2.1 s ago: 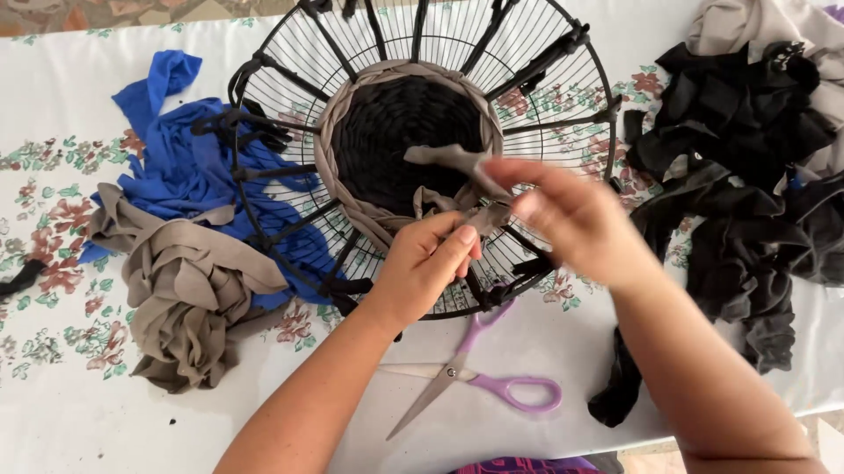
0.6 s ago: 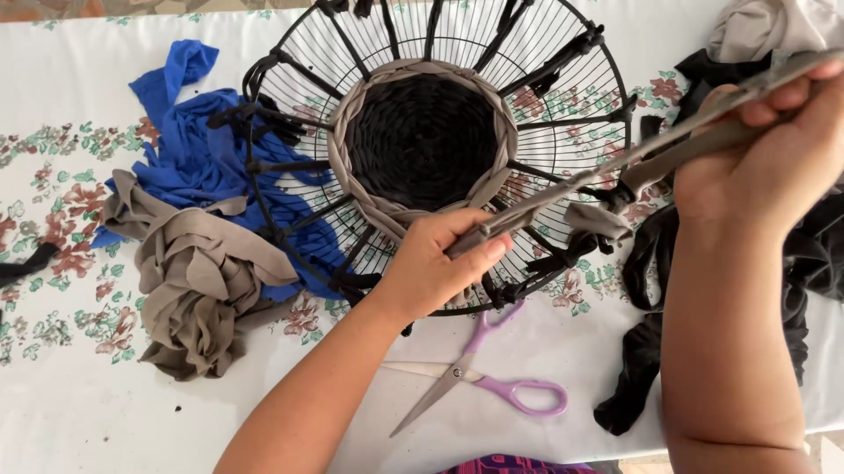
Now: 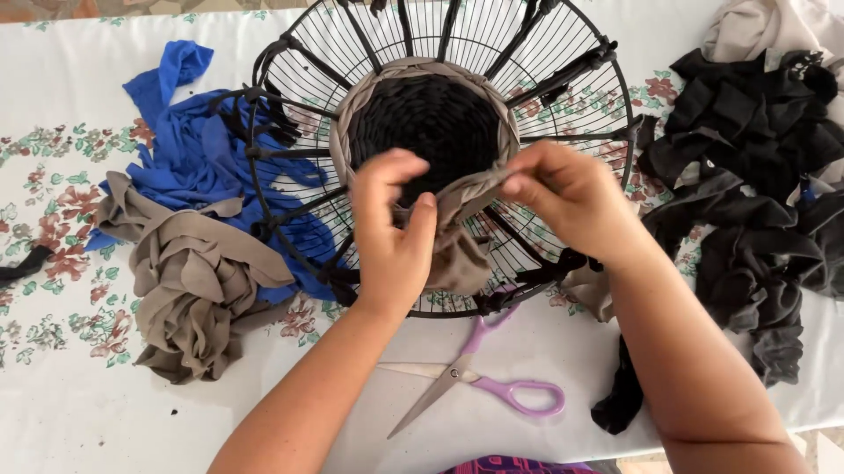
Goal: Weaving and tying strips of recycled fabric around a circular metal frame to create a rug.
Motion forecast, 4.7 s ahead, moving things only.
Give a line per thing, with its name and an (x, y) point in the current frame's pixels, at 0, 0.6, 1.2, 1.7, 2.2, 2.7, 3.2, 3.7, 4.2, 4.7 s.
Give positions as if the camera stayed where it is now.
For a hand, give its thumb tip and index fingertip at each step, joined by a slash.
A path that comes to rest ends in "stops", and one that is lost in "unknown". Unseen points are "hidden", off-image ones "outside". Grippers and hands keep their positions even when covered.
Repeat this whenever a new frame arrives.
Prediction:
round black wire frame with woven fabric center: (427, 141) (427, 141) (427, 141) (427, 141) (438, 157) (428, 171) (436, 157) stops
long taupe fabric strip: (462, 224) (468, 237) (478, 202) (496, 223) (476, 302) (486, 267) (490, 286) (492, 297) (492, 282) (491, 296)
left hand: (427, 194)/(433, 178) (463, 215)/(450, 219) (444, 208)/(436, 211) (489, 240)/(481, 219) (459, 288)/(468, 279) (454, 263)/(456, 256) (464, 301)/(469, 284) (479, 309)/(479, 300) (468, 291)/(467, 288) (464, 294)/(480, 282)
right hand: (511, 187)/(507, 178) (487, 225)/(482, 216) (601, 120)/(603, 87) (527, 194)/(518, 183) (494, 283)/(488, 291) (552, 229)/(547, 231) (505, 275)/(490, 241) (502, 295)/(481, 272) (515, 267)/(507, 233) (489, 301)/(492, 283)

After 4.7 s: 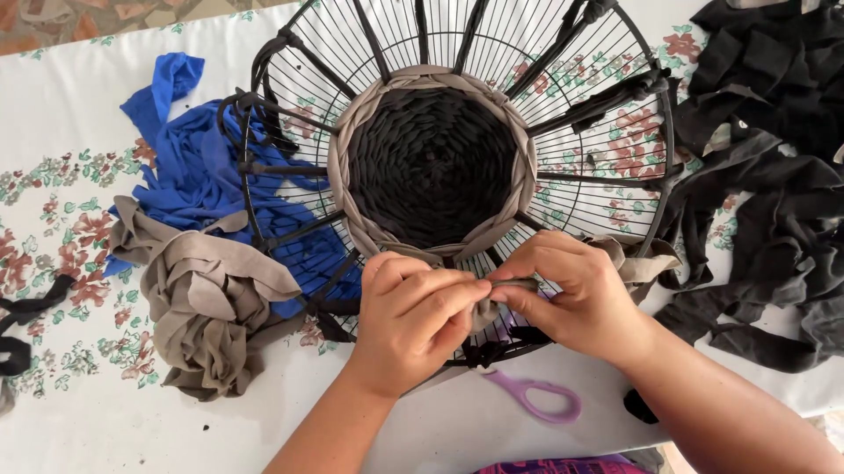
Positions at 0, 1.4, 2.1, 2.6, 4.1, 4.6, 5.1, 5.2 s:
long taupe fabric strip: (498, 295) (491, 271) (476, 259) (507, 254) (512, 245) (504, 251) (543, 225) (541, 225)
left hand: (470, 296)/(484, 283) (474, 300)/(466, 291) (450, 275)/(453, 264) (479, 304)/(490, 260) (387, 278)/(430, 273) (410, 276)/(439, 270) (410, 250)/(404, 244) (416, 247)/(414, 238)
right hand: (498, 299)/(500, 280) (505, 291)/(503, 269) (490, 325)/(486, 321) (497, 312)/(512, 290) (644, 159)/(632, 148) (555, 220)/(512, 180) (596, 180)/(591, 167) (579, 193)/(572, 177)

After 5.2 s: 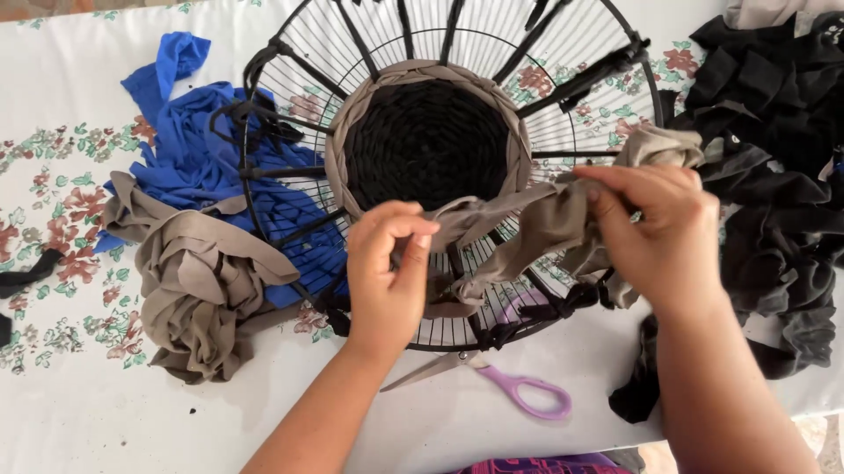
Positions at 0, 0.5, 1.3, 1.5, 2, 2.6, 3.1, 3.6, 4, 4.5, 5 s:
long taupe fabric strip: (554, 219) (514, 258) (504, 274) (503, 276) (529, 249) (495, 271) (513, 249) (513, 257) (529, 237) (519, 271) (532, 227)
left hand: (429, 233)/(428, 224) (488, 276)/(482, 259) (477, 277)/(483, 267) (475, 280)/(486, 265) (478, 282)/(468, 278) (475, 273)/(481, 257) (464, 256)/(462, 255) (484, 283)/(485, 271) (480, 272)/(476, 266) (480, 286)/(485, 263) (474, 278)/(477, 269)
right hand: (592, 191)/(586, 173) (527, 260)/(504, 236) (521, 271)/(498, 238) (508, 285)/(503, 261) (563, 245)/(562, 235) (514, 266)/(505, 251) (552, 229)/(552, 206) (527, 249)/(530, 244) (581, 215)/(584, 210) (505, 277)/(516, 268) (588, 189)/(597, 188)

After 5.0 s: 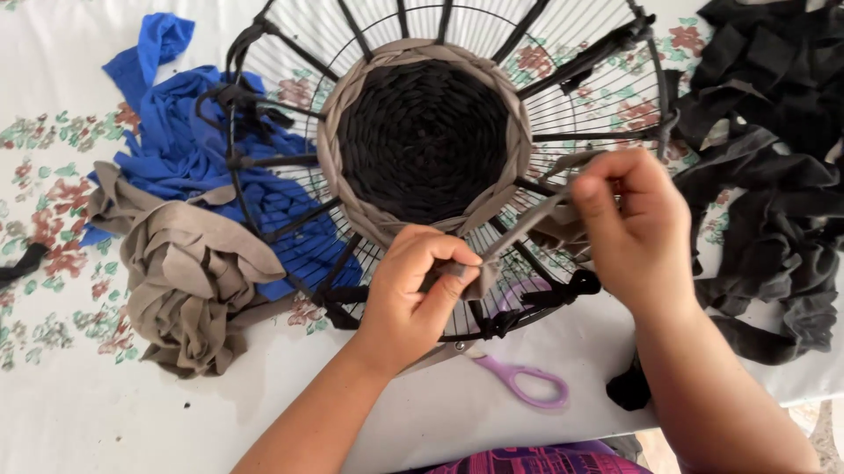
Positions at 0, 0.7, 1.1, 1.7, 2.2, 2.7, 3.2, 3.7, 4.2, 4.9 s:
long taupe fabric strip: (527, 224) (493, 265) (490, 271) (575, 217) (514, 261) (505, 249) (513, 259) (501, 262) (517, 244) (502, 270)
left hand: (468, 277)/(471, 268) (481, 277)/(474, 268) (481, 275)/(477, 263) (467, 263)/(458, 261) (483, 276)/(480, 270) (476, 271)/(468, 266) (478, 281)/(491, 255) (473, 278)/(472, 263) (471, 281)/(474, 263) (479, 295)/(476, 274)
right hand: (585, 183)/(594, 183) (505, 257)/(515, 257) (502, 264)/(504, 260) (780, 131)/(759, 143) (525, 245)/(528, 244) (516, 253)/(505, 221) (533, 258)/(534, 271) (518, 268)/(500, 248) (540, 238)/(534, 228) (519, 253)/(513, 247)

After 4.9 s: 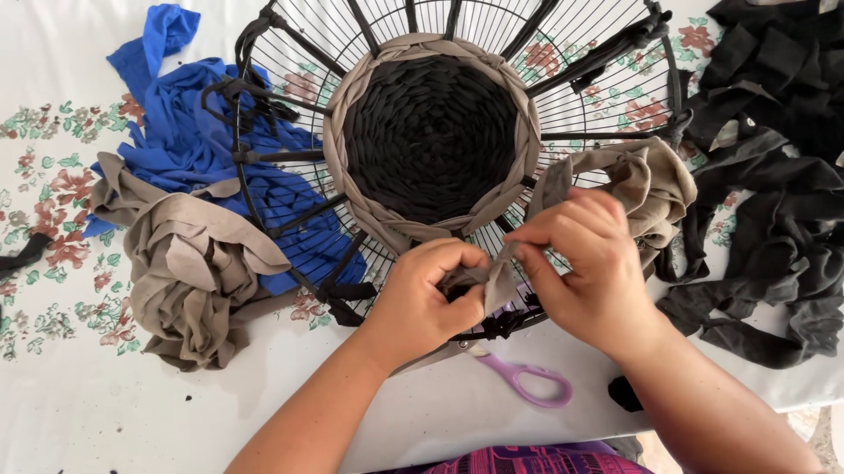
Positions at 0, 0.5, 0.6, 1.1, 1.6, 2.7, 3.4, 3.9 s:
long taupe fabric strip: (506, 266) (555, 211) (570, 216) (575, 211) (565, 225) (550, 210) (585, 220) (580, 198)
left hand: (482, 291)/(479, 269) (452, 270)/(460, 223) (442, 257)/(445, 217) (501, 296)/(478, 293) (434, 255)/(427, 257) (432, 248)/(417, 252) (482, 278)/(483, 263) (473, 266)/(472, 236)
right hand: (524, 248)/(518, 243) (632, 166)/(631, 168) (663, 164)/(653, 161) (534, 269)/(526, 278) (612, 276)/(605, 288) (586, 199)/(589, 199) (484, 299)/(473, 230) (558, 238)/(527, 211)

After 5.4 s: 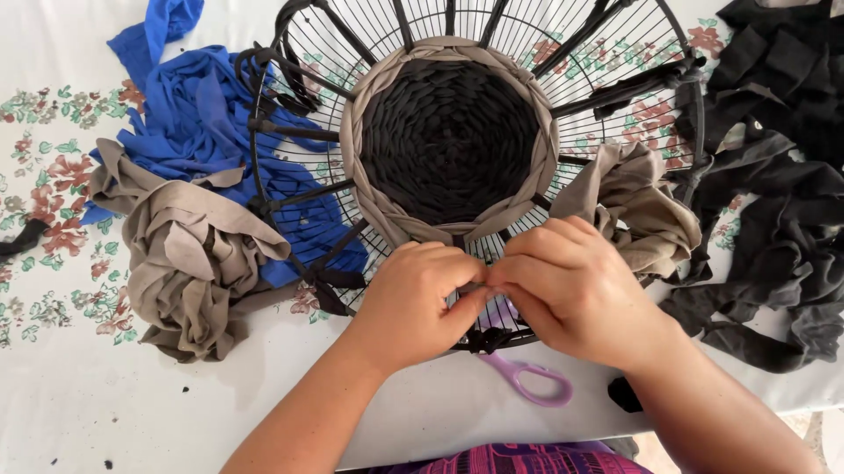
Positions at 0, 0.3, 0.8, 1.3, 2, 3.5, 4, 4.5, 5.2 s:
round black wire frame with woven fabric center: (450, 136) (450, 136) (450, 136) (450, 136) (450, 136) (450, 120) (453, 122) (455, 120) (459, 111)
long taupe fabric strip: (601, 208) (603, 202) (606, 208) (605, 207) (575, 229) (561, 258) (546, 293) (663, 157) (486, 271)
left hand: (493, 292)/(475, 286) (481, 279)/(479, 285) (502, 286)/(490, 230) (504, 295)/(494, 284) (482, 269)/(467, 279) (477, 282)/(462, 275) (475, 267)/(471, 260) (421, 276)/(343, 168) (471, 305)/(466, 267)
right hand: (505, 288)/(498, 275) (531, 283)/(525, 275) (522, 276)/(519, 264) (527, 258)/(531, 267) (611, 185)/(604, 185) (617, 211)/(605, 199) (593, 310)/(556, 257) (709, 141)/(688, 4) (533, 344)/(506, 244)

